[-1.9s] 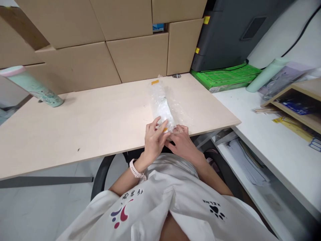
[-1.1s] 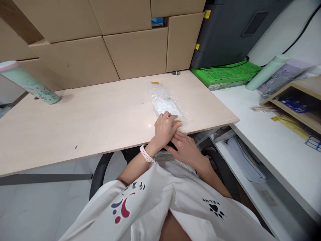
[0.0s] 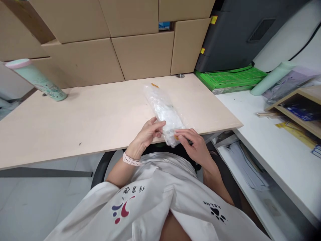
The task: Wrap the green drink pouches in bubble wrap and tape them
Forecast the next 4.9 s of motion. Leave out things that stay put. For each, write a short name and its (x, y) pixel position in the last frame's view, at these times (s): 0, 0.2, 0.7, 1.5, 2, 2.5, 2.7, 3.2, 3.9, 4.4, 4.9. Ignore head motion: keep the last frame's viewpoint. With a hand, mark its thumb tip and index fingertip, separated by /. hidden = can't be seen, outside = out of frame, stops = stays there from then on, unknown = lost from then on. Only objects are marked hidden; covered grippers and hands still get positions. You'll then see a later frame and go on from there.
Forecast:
green and white drink pouch: (170, 122) (167, 120) (173, 134) (175, 148) (155, 113) (159, 114) (158, 115) (159, 115) (131, 114) (158, 124) (152, 120)
bubble wrap sheet with orange tape: (164, 112) (160, 98) (170, 85) (174, 145) (157, 118) (160, 118) (159, 119) (160, 119) (147, 103) (177, 111) (171, 107)
left hand: (169, 123)/(165, 123) (171, 122)/(169, 122) (173, 138)/(173, 128) (158, 162)/(167, 129) (154, 120)/(151, 111) (160, 128)/(160, 118) (162, 133)/(165, 128) (162, 134)/(166, 128) (131, 123)/(109, 112) (140, 129)/(141, 129) (167, 140)/(161, 132)
right hand: (179, 137)/(173, 137) (175, 139)/(170, 142) (173, 149)/(171, 132) (176, 158)/(182, 157) (166, 127)/(180, 103) (167, 118)/(175, 106) (168, 122)/(168, 114) (168, 123)/(170, 116) (160, 120)/(155, 111) (200, 94)/(199, 87) (181, 109)/(175, 100)

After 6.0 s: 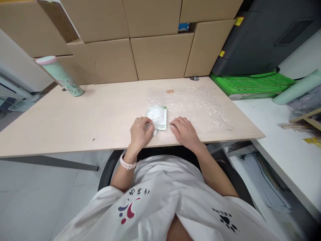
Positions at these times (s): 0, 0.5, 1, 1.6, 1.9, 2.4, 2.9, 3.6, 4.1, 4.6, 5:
green and white drink pouch: (157, 118) (157, 118) (168, 120) (151, 118) (145, 125) (146, 124) (164, 116) (171, 119) (169, 118) (186, 118) (188, 118)
bubble wrap sheet with orange tape: (188, 109) (187, 114) (187, 115) (187, 115) (187, 115) (187, 114) (200, 113) (198, 113) (196, 113) (196, 111) (194, 111)
left hand: (150, 124)/(150, 124) (140, 131)/(142, 125) (163, 145)/(162, 126) (133, 128)/(129, 122) (134, 129)/(131, 123) (129, 128)/(130, 123) (169, 128)/(172, 121) (177, 134)/(183, 136) (166, 131)/(161, 117) (189, 131)/(191, 124) (193, 131)/(193, 126)
right hand: (173, 126)/(170, 126) (201, 126)/(198, 127) (174, 119)/(178, 107) (156, 122)/(154, 111) (151, 127)/(149, 121) (153, 132)/(147, 127) (169, 135)/(162, 133) (182, 127)/(175, 123) (174, 133)/(171, 123) (185, 138)/(186, 145) (200, 135)/(201, 139)

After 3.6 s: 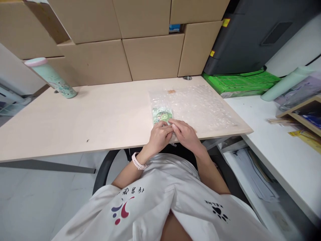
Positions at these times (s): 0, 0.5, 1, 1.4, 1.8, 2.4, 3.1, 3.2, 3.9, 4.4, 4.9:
green and white drink pouch: (163, 118) (161, 117) (177, 117) (179, 117) (178, 117) (180, 116) (169, 121) (169, 122) (169, 122) (173, 118) (175, 115)
bubble wrap sheet with orange tape: (191, 111) (188, 112) (188, 110) (187, 110) (187, 109) (194, 111) (166, 111) (166, 111) (167, 112) (168, 107) (172, 97)
left hand: (171, 132)/(176, 134) (158, 129)/(154, 117) (181, 129)/(183, 122) (186, 129)/(185, 124) (185, 134)/(186, 126) (177, 125)/(169, 114) (178, 133)/(177, 121) (180, 134)/(179, 124) (164, 128)/(160, 117) (179, 122)/(171, 119) (180, 123)/(170, 117)
right hand: (174, 125)/(167, 122) (167, 131)/(164, 122) (178, 136)/(179, 143) (191, 133)/(193, 136) (193, 129)/(190, 125) (189, 130)/(185, 126) (175, 141)/(173, 144) (186, 136)/(181, 138) (179, 128)/(174, 126) (182, 127)/(178, 124) (182, 130)/(178, 125)

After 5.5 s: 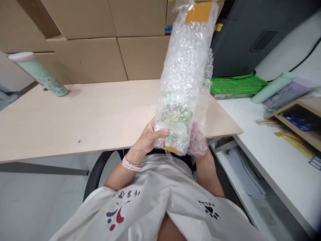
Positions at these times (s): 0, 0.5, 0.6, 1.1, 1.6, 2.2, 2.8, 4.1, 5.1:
green and white drink pouch: (175, 125) (177, 130) (178, 132) (178, 144) (174, 123) (163, 117) (161, 118) (154, 121) (150, 117)
bubble wrap sheet with orange tape: (185, 80) (179, 94) (179, 88) (177, 137) (172, 119) (163, 119) (161, 117) (171, 111) (177, 114)
left hand: (171, 132)/(168, 118) (170, 138)/(167, 131) (152, 128)/(152, 115) (169, 131)/(170, 114) (173, 134)/(167, 121) (163, 127)/(156, 108) (170, 134)/(160, 111) (161, 134)/(159, 133) (124, 125)/(118, 112)
right hand: (194, 123)/(180, 118) (173, 136)/(178, 123) (174, 140)/(177, 129) (179, 157)/(181, 141) (173, 133)/(183, 117) (166, 116)/(172, 101) (173, 117)/(170, 106) (206, 108)/(196, 109) (153, 126)/(150, 119)

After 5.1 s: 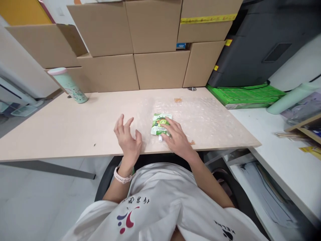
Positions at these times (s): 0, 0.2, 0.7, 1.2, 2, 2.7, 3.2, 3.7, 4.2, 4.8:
green and white drink pouch: (161, 125) (161, 125) (163, 120) (148, 126) (148, 129) (157, 121) (171, 123) (172, 123) (167, 125) (183, 124)
left hand: (137, 131)/(132, 119) (137, 133)/(136, 124) (153, 143)/(155, 140) (151, 143)/(155, 142) (137, 132)/(132, 127) (161, 130)/(151, 115) (176, 137)/(185, 125) (179, 141)/(188, 131) (163, 131)/(158, 124) (187, 138)/(194, 127)
right hand: (164, 133)/(161, 126) (155, 139)/(156, 132) (168, 130)/(166, 127) (152, 138)/(150, 139) (152, 142)/(148, 140) (166, 147)/(161, 133) (184, 147)/(178, 143) (188, 134)/(180, 129) (173, 135)/(169, 130) (196, 136)/(193, 141)

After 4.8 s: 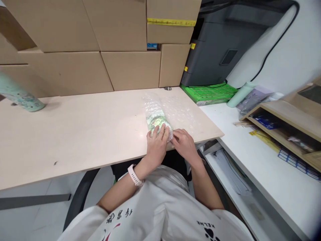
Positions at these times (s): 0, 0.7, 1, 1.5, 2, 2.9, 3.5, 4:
green and white drink pouch: (159, 127) (160, 126) (161, 126) (162, 121) (173, 125) (164, 133) (164, 131) (166, 146)
bubble wrap sheet with orange tape: (170, 118) (171, 118) (175, 117) (168, 118) (172, 118) (161, 125) (157, 103) (159, 118)
left hand: (164, 140)/(169, 127) (167, 139)/(171, 132) (160, 134)/(155, 124) (164, 142)/(162, 126) (173, 138)/(178, 128) (157, 141)/(151, 131) (164, 143)/(159, 131) (146, 137)/(143, 114)
right hand: (171, 136)/(169, 142) (173, 137)/(171, 128) (168, 140)/(168, 136) (160, 150)/(157, 144) (172, 153)/(166, 150) (172, 140)/(173, 141) (172, 143)/(183, 123) (166, 154)/(166, 141)

